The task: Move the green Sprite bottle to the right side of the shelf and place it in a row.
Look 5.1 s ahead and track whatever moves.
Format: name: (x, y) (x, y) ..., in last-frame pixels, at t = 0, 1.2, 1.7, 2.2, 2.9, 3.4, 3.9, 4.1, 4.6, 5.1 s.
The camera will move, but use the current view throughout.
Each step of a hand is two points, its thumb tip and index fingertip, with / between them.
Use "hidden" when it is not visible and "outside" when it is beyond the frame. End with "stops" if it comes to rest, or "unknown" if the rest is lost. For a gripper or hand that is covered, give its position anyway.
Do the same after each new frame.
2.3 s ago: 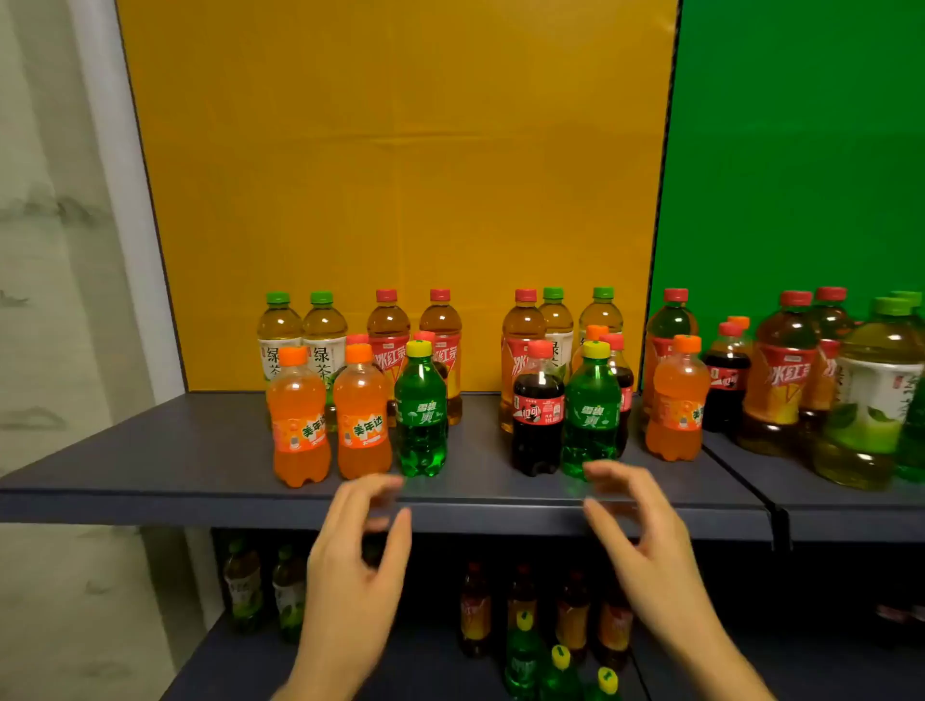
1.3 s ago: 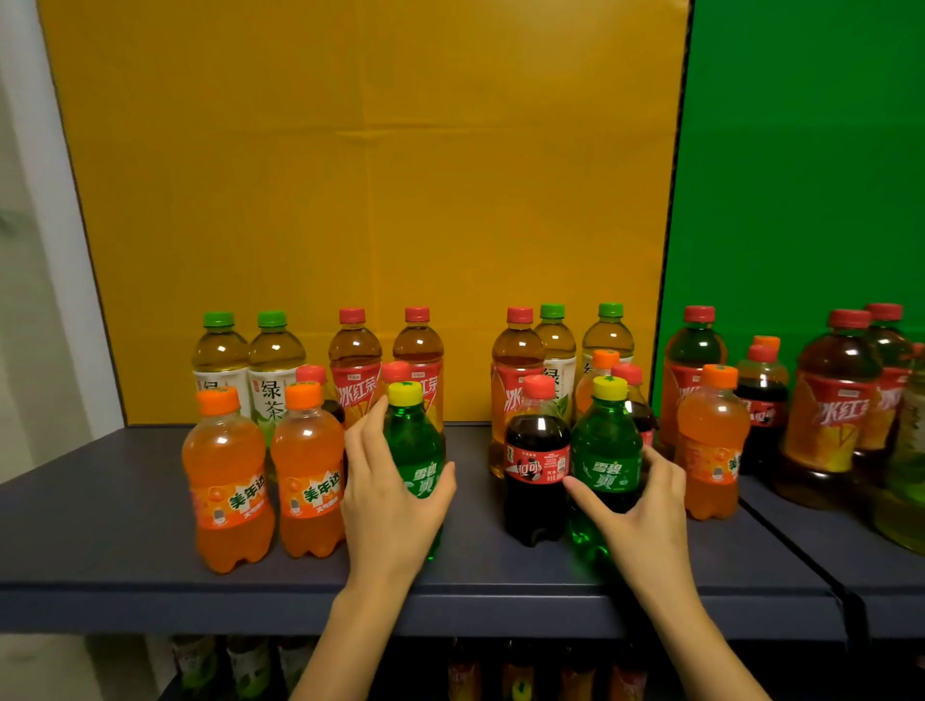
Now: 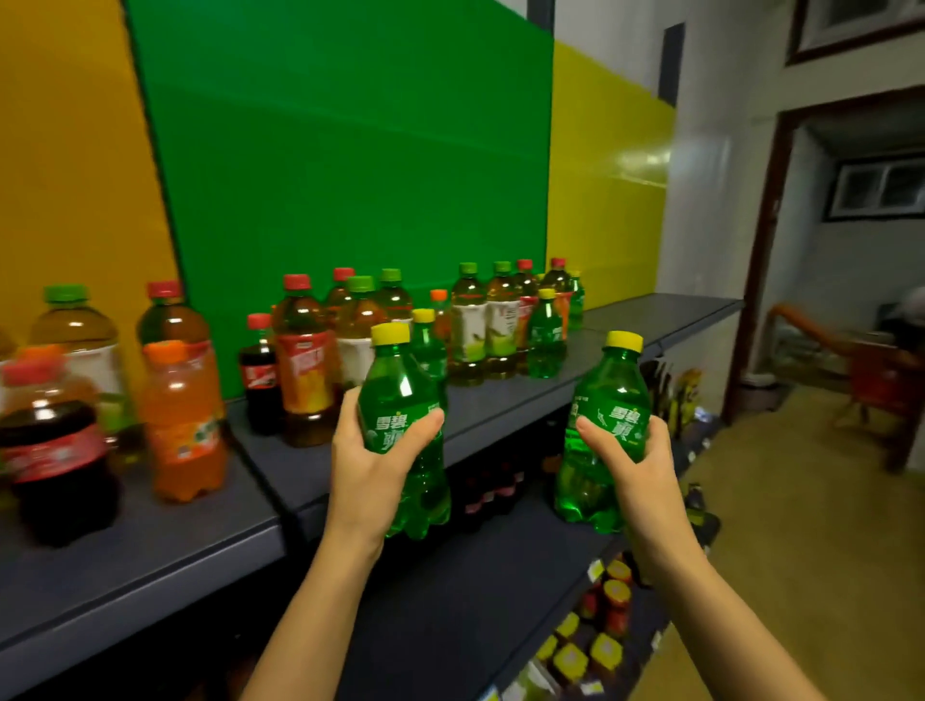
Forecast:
green Sprite bottle: (403, 431) (614, 309) (582, 301) (551, 313) (541, 314) (550, 310) stops
green Sprite bottle: (606, 431) (656, 303) (592, 296) (565, 309) stops
green Sprite bottle: (426, 357) (426, 357) (426, 357) (426, 357) (426, 357) (426, 357) (426, 357) (426, 357) (423, 373) (475, 352)
green Sprite bottle: (545, 335) (545, 335) (545, 335) (545, 335) (545, 335) (545, 335) (545, 335) (545, 335) (536, 336) (571, 325)
left hand: (441, 411)/(407, 376) (631, 303)/(602, 289) (593, 299)/(568, 288) (565, 321)/(535, 309) (554, 327)/(531, 313) (597, 323)/(593, 318) (541, 359)/(547, 350) (497, 381)/(478, 372) (443, 389)/(400, 374) (497, 368)/(464, 355)
right hand: (582, 417)/(607, 402) (640, 305)/(656, 292) (584, 303)/(586, 286) (564, 324)/(561, 303) (559, 326)/(558, 305) (595, 306)/(598, 290) (563, 343)/(554, 307) (540, 354)/(542, 314) (530, 354)/(539, 324) (564, 340)/(572, 311)

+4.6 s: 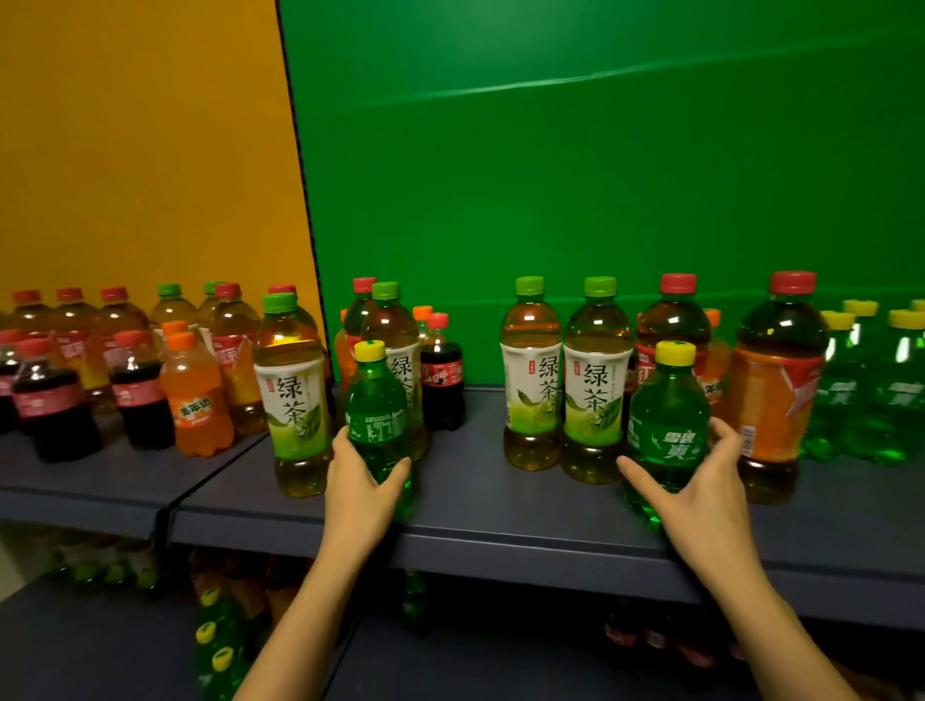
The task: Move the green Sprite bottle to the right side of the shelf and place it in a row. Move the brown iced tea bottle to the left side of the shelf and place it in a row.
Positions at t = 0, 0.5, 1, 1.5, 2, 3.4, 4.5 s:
green Sprite bottle: (379, 426) (432, 426) (805, 402) outside outside outside outside
green Sprite bottle: (668, 434) (743, 443) outside outside outside outside outside
red-capped iced tea bottle: (675, 354) (675, 354) (675, 354) (675, 354) (675, 354) (675, 354) (669, 379)
left hand: (409, 459)/(361, 417) (486, 464)/(434, 422) outside/(783, 377) outside outside outside (719, 426)/(643, 364)
right hand: (617, 464)/(691, 412) (687, 469)/(760, 410) outside outside outside outside (718, 432)/(742, 390)

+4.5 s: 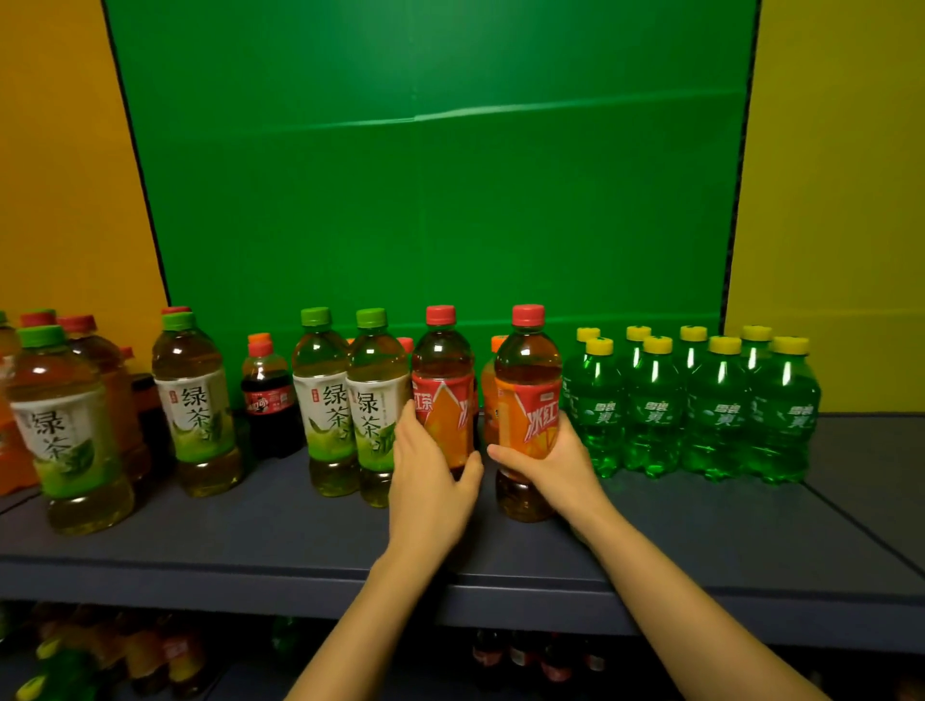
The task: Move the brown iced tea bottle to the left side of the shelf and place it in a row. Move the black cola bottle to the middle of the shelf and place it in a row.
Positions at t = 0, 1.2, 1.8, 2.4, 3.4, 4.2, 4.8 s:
red-capped iced tea bottle: (442, 405) (360, 434) outside outside outside outside outside
red-capped iced tea bottle: (528, 412) (537, 424) (129, 505) outside (6, 408) outside outside
left hand: (477, 449)/(415, 391) (417, 455)/(354, 408) outside outside outside outside outside
right hand: (484, 454)/(520, 412) (487, 467)/(525, 408) (39, 572)/(137, 482) outside outside/(43, 397) outside outside

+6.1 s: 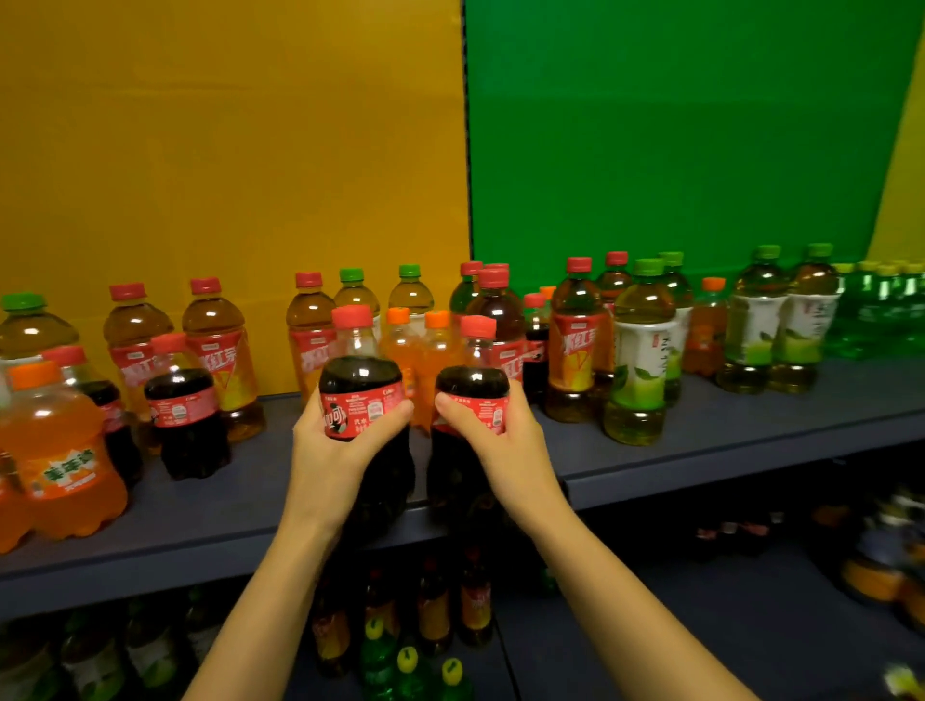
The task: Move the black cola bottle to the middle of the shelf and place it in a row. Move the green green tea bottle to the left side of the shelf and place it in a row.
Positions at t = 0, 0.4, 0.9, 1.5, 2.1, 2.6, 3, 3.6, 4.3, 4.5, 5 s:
small black cola bottle: (364, 419) (590, 410) (713, 384) (684, 367) (698, 362) (713, 362) (713, 362) (713, 362) (713, 362) hidden hidden
small black cola bottle: (471, 416) (756, 406) (842, 371) (744, 353) (739, 350) (739, 350) (739, 350) (739, 350) (739, 350) (739, 350) hidden
green tea bottle: (754, 319) (754, 319) (754, 319) (754, 319) (754, 319) (754, 319) (755, 317) (761, 324) (783, 311) (657, 364) (253, 594)
green tea bottle: (805, 318) (805, 318) (805, 318) (805, 318) (805, 318) (803, 317) (838, 318) (882, 320) (883, 290) (817, 317) (552, 424)
left hand: (416, 411)/(392, 378) (702, 405)/(651, 364) (812, 386)/(753, 353) (759, 364)/(700, 341) (775, 355)/(698, 326) (842, 340)/(821, 322) (810, 333)/(758, 302) (802, 330)/(756, 314) (858, 312)/(782, 291) (710, 362)/(665, 334) (378, 543)/(222, 546)
right hand: (436, 401)/(458, 368) (735, 393)/(738, 369) (827, 357)/(839, 339) (738, 345)/(749, 322) (778, 338)/(770, 310) (774, 336)/(793, 300) (807, 334)/(825, 306) (850, 336)/(862, 303) (848, 317)/(836, 275) (781, 349)/(768, 295) (501, 468)/(511, 374)

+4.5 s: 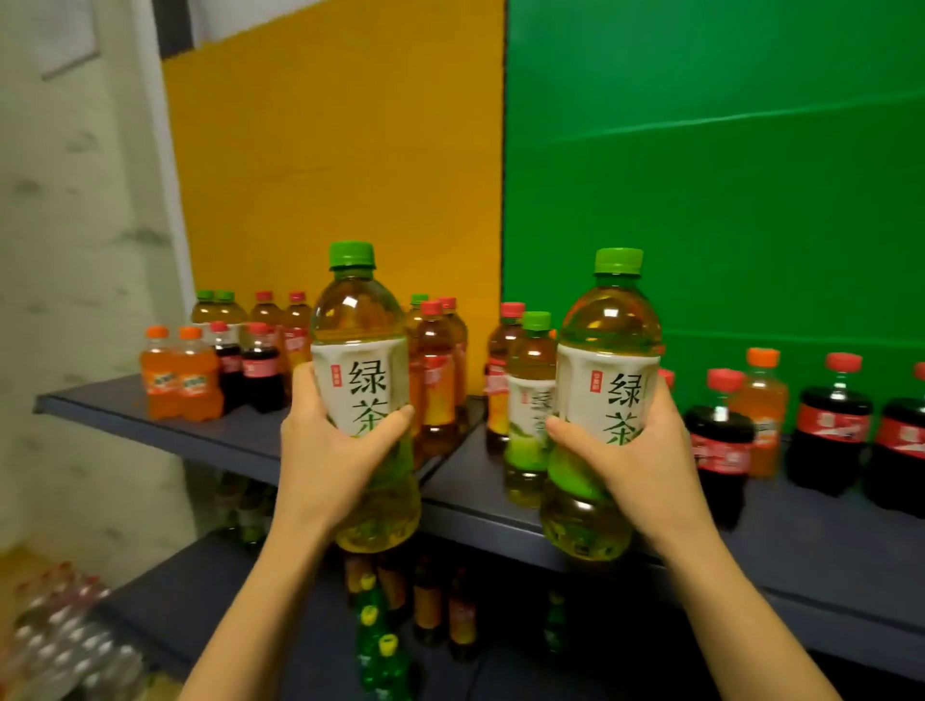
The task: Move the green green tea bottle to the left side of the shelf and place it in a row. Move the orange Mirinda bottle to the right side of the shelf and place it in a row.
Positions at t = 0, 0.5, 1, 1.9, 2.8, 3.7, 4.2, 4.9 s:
green tea bottle: (363, 397) (76, 429) (17, 388) (94, 339) (154, 335) (92, 324) (92, 324) hidden
green tea bottle: (603, 403) (280, 416) (163, 381) (92, 339) (140, 342) (110, 336) stops
orange Mirinda bottle: (197, 374) (197, 374) (197, 374) (197, 374) (197, 374) (197, 373) (200, 376) (228, 403)
left hand: (417, 410)/(357, 372) (132, 434)/(77, 405) (59, 392)/(9, 372) (115, 347)/(94, 328) (162, 346)/(164, 328) (140, 376)/(168, 345) (157, 374)/(181, 359) (160, 374)/(200, 365)
right hand: (542, 427)/(593, 369) (232, 431)/(294, 379) (127, 395)/(174, 356) (68, 347)/(110, 325) (120, 352)/(168, 332) (170, 365)/(195, 342) (158, 363)/(197, 366) (190, 380)/(228, 384)

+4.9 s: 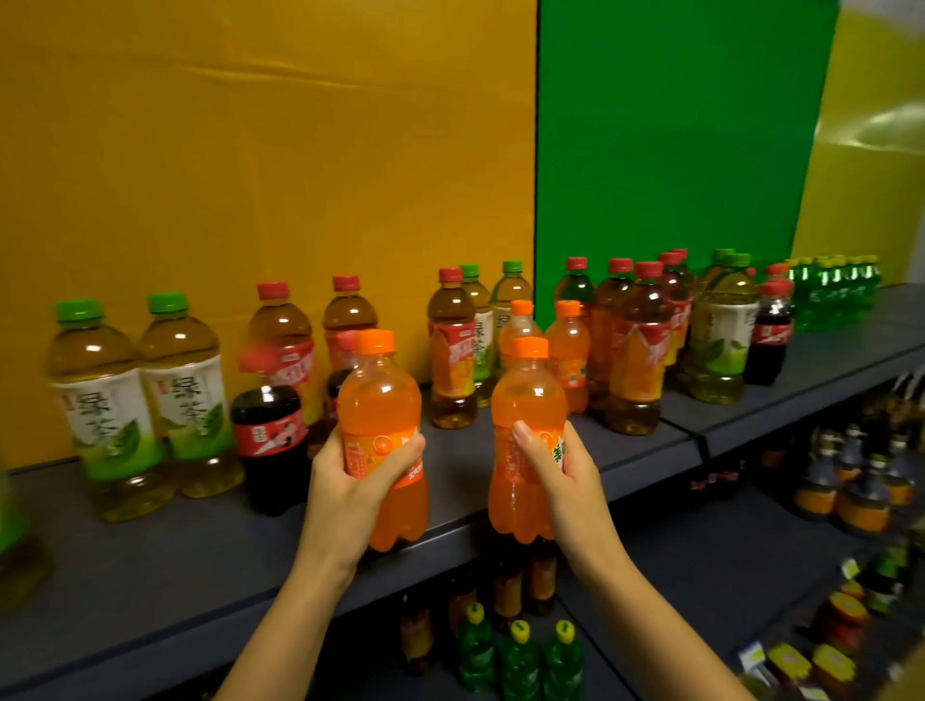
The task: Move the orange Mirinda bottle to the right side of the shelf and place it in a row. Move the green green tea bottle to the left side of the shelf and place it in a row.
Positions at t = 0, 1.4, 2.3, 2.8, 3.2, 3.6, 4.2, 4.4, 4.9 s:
orange Mirinda bottle: (382, 439) (861, 322) (874, 307) (877, 303) (874, 300) (907, 291) hidden hidden hidden
orange Mirinda bottle: (528, 439) (920, 322) (820, 305) (809, 297) (804, 285) (804, 285) hidden hidden hidden
green tea bottle: hidden (716, 300) (716, 300) (716, 300) (716, 300) (716, 300) (716, 300) (719, 310) (732, 291)
left hand: (425, 447)/(402, 415) (889, 327)/(859, 313) (882, 313)/(847, 297) (886, 311)/(831, 306) (884, 311)/(822, 307) (876, 304)/(857, 305) (759, 326)/(714, 305) (748, 324)/(710, 311) (748, 308)/(730, 292)
right hand: (510, 424)/(510, 414) outside/(908, 313) (829, 302)/(818, 295) (830, 289)/(814, 285) (862, 269)/(848, 258) (856, 246)/(849, 234) (743, 284)/(718, 275) (740, 301)/(714, 289) (751, 279)/(730, 261)

